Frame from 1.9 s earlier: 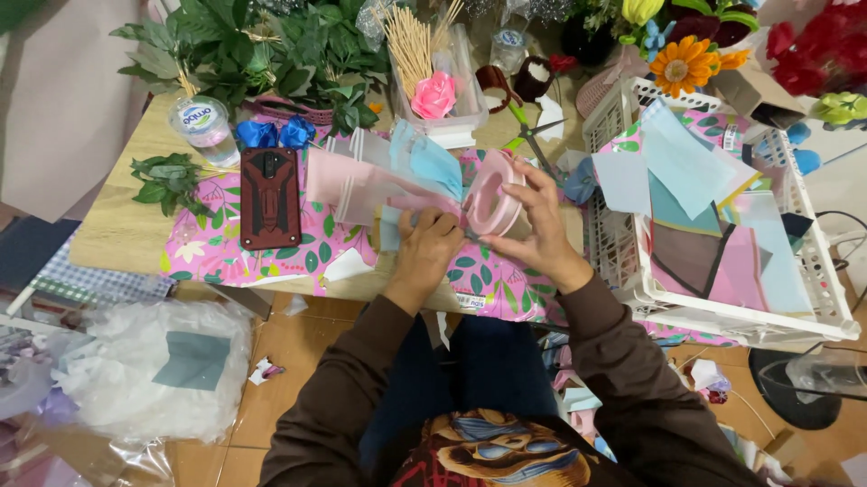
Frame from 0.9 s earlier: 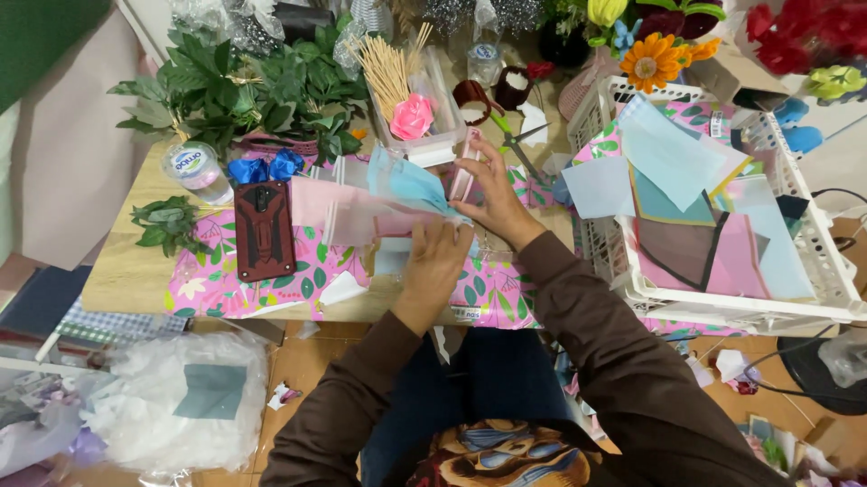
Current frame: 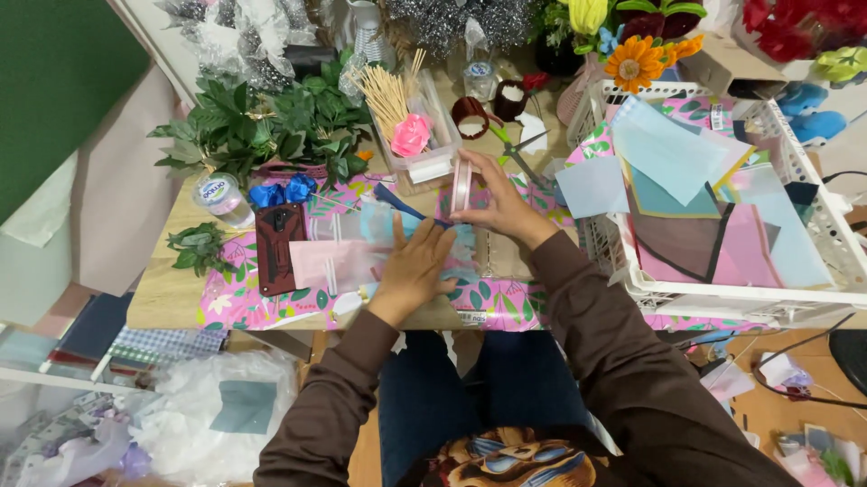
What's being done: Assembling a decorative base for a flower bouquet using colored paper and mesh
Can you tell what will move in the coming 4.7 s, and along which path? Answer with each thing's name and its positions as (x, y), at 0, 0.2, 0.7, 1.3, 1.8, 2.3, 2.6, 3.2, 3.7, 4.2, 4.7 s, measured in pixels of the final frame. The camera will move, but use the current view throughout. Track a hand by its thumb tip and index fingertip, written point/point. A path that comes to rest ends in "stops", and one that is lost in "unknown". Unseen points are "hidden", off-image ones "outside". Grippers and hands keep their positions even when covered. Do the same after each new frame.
pink tape dispenser: (462, 187) (462, 193) (463, 197) (465, 175) (458, 182) (517, 181) stops
right hand: (450, 223)/(459, 151) (454, 226)/(453, 159) (455, 180)/(446, 164) (451, 149)/(453, 138) (456, 167)/(450, 167) (518, 161)/(512, 147) (469, 202)/(466, 202) (464, 231)/(464, 226) (456, 230)/(457, 224) (478, 273)/(463, 257) (480, 284)/(461, 262)

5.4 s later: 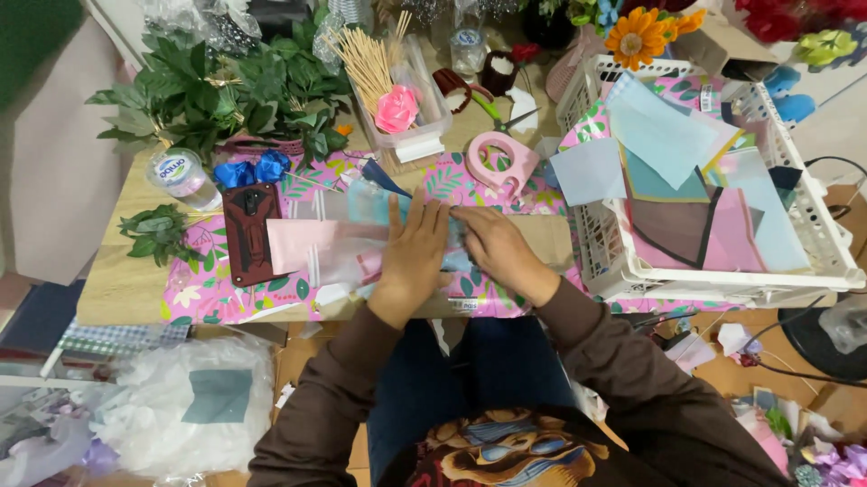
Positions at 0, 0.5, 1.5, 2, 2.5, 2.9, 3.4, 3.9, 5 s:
pink and blue paper bouquet on cardboard handle: (393, 241) (393, 233) (420, 177) (423, 176) (418, 186) (412, 194) (389, 193) (379, 187) (398, 201)
left hand: (448, 280)/(445, 207) (450, 276)/(420, 243) (373, 199)/(367, 197) (461, 285)/(380, 236) (461, 247)/(400, 211) (457, 252)/(398, 226) (437, 258)/(363, 249) (518, 299)/(410, 268) (495, 305)/(476, 259)
right hand: (468, 232)/(449, 215) (461, 248)/(448, 200) (470, 288)/(485, 194) (456, 269)/(510, 210) (460, 226)/(480, 199) (467, 205)/(496, 193) (469, 271)/(469, 240) (494, 274)/(480, 223) (672, 164)/(659, 142)

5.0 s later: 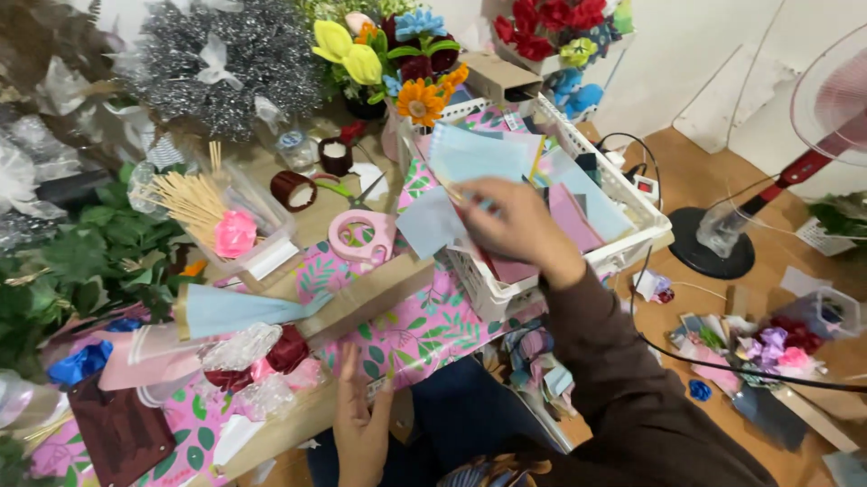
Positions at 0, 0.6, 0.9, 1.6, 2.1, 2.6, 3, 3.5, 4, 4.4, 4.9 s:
teal sheet with gold border: (498, 206) (498, 206) (498, 206) (498, 206) (488, 184) (496, 191) (490, 196) (485, 210) (500, 203) (495, 191) (401, 289)
large light blue sheet: (474, 157) (472, 169) (480, 166) (514, 98) (487, 154) stops
dark mesh sheet with black border: (517, 240) (517, 240) (517, 240) (517, 240) (517, 240) (541, 225) (550, 217) (551, 213) (560, 220) (518, 222) (527, 228)
left hand: (387, 383)/(354, 347) (418, 386)/(420, 365) (424, 386)/(427, 366) (417, 378)/(422, 361) (417, 387)/(425, 369) (423, 380)/(429, 362) (417, 396)/(424, 375) (423, 400)/(431, 380) (425, 405)/(433, 384) (409, 402)/(415, 380) (390, 340)/(351, 281)
right hand: (467, 205)/(451, 190) (485, 202)/(482, 152) (488, 173)/(502, 132) (556, 121)/(556, 99) (501, 193)/(480, 185) (508, 213)/(479, 198) (500, 230)/(474, 207) (505, 236)/(474, 197) (486, 229)/(489, 216) (521, 184)/(510, 170) (401, 302)/(374, 303)

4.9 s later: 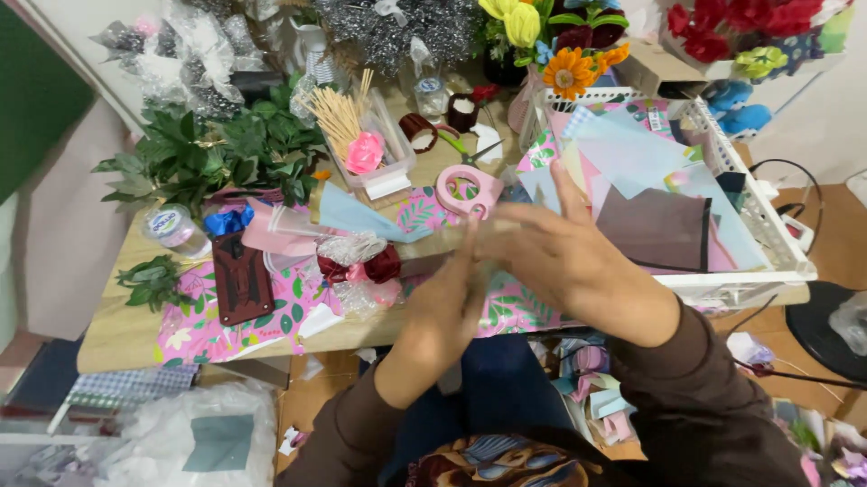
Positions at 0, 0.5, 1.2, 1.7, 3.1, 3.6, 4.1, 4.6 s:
teal sheet with gold border: (522, 237) (385, 269) (398, 308) (404, 259) (386, 272) (379, 284) (369, 307) (359, 281)
left hand: (481, 288)/(467, 221) (385, 292)/(384, 281) (342, 298)/(352, 282) (412, 299)/(355, 285) (382, 308)/(312, 285) (380, 307)/(330, 309) (437, 290)/(425, 282) (413, 287)/(413, 282)
right hand: (514, 251)/(487, 245) (449, 277)/(450, 263) (459, 304)/(432, 283) (449, 277)/(456, 256) (449, 267)/(445, 256) (438, 265)/(436, 254) (435, 289)/(426, 268) (430, 298)/(425, 285)

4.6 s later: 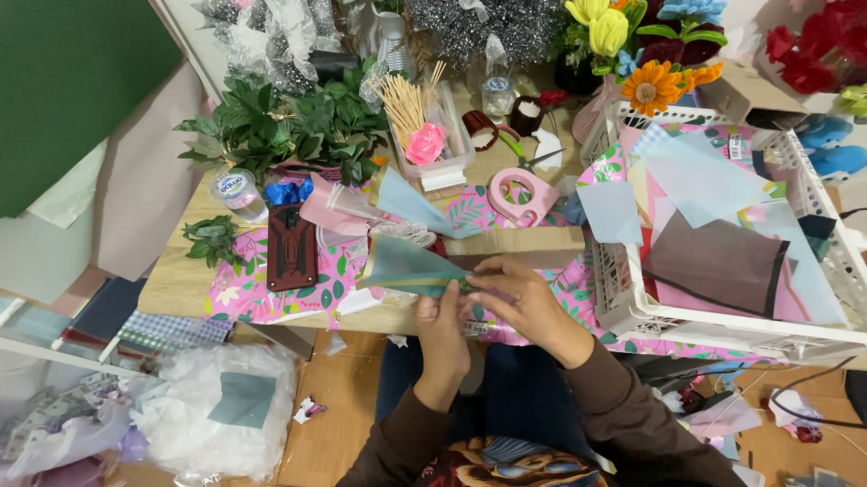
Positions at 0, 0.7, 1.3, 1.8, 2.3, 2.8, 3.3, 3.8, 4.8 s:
pink tape dispenser: (522, 196) (522, 196) (514, 184) (508, 180) (470, 190) (466, 197) (458, 197) stops
pink and blue paper bouquet on cardboard handle: (406, 223) (406, 223) (396, 217) (388, 217) (388, 222) (393, 222) (395, 221) (391, 222) (378, 227)
teal sheet with gold border: (410, 268) (405, 200) (382, 212) (383, 213) (386, 219) (386, 220) (387, 218) (384, 220) (384, 226)
left hand: (454, 283)/(454, 278) (481, 227)/(487, 229) (448, 244)/(448, 241) (451, 241)/(457, 236) (456, 247)/(454, 245) (458, 250)/(458, 248) (459, 249)/(457, 249) (456, 248)/(456, 247) (454, 246)/(450, 246)
right hand: (473, 296)/(469, 283) (470, 223)/(460, 221) (494, 192)/(490, 190) (495, 190)/(509, 189) (466, 168)/(476, 183) (462, 172)/(463, 190) (471, 211)/(480, 224) (462, 209)/(463, 216) (464, 236)/(466, 234)

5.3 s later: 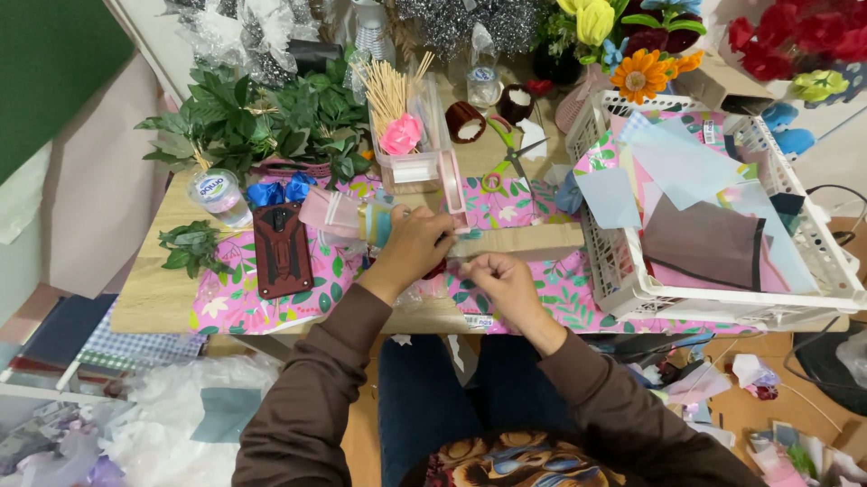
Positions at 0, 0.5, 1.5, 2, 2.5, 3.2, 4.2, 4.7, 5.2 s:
pink tape dispenser: (452, 189) (452, 189) (458, 202) (458, 209) (456, 203) (458, 209) (457, 207) (479, 178) (486, 200)
pink and blue paper bouquet on cardboard handle: (382, 226) (384, 225) (395, 243) (396, 249) (395, 254) stops
teal sheet with gold border: (378, 225) (378, 223) (387, 255) (388, 266) (387, 276) stops
left hand: (455, 243)/(451, 238) (455, 243)/(451, 237) (464, 283)/(452, 259) (467, 285)/(457, 272) (466, 292)/(462, 266) (468, 299)/(468, 256) (464, 300)/(465, 256) (460, 301)/(460, 255) (459, 295)/(460, 246)
right hand: (464, 268)/(460, 269) (462, 266)/(465, 273) (458, 180)/(441, 165) (462, 178)/(445, 163) (455, 181)/(441, 167) (454, 184)/(445, 168) (453, 182)/(438, 168) (479, 144)/(477, 143) (462, 246)/(461, 242)

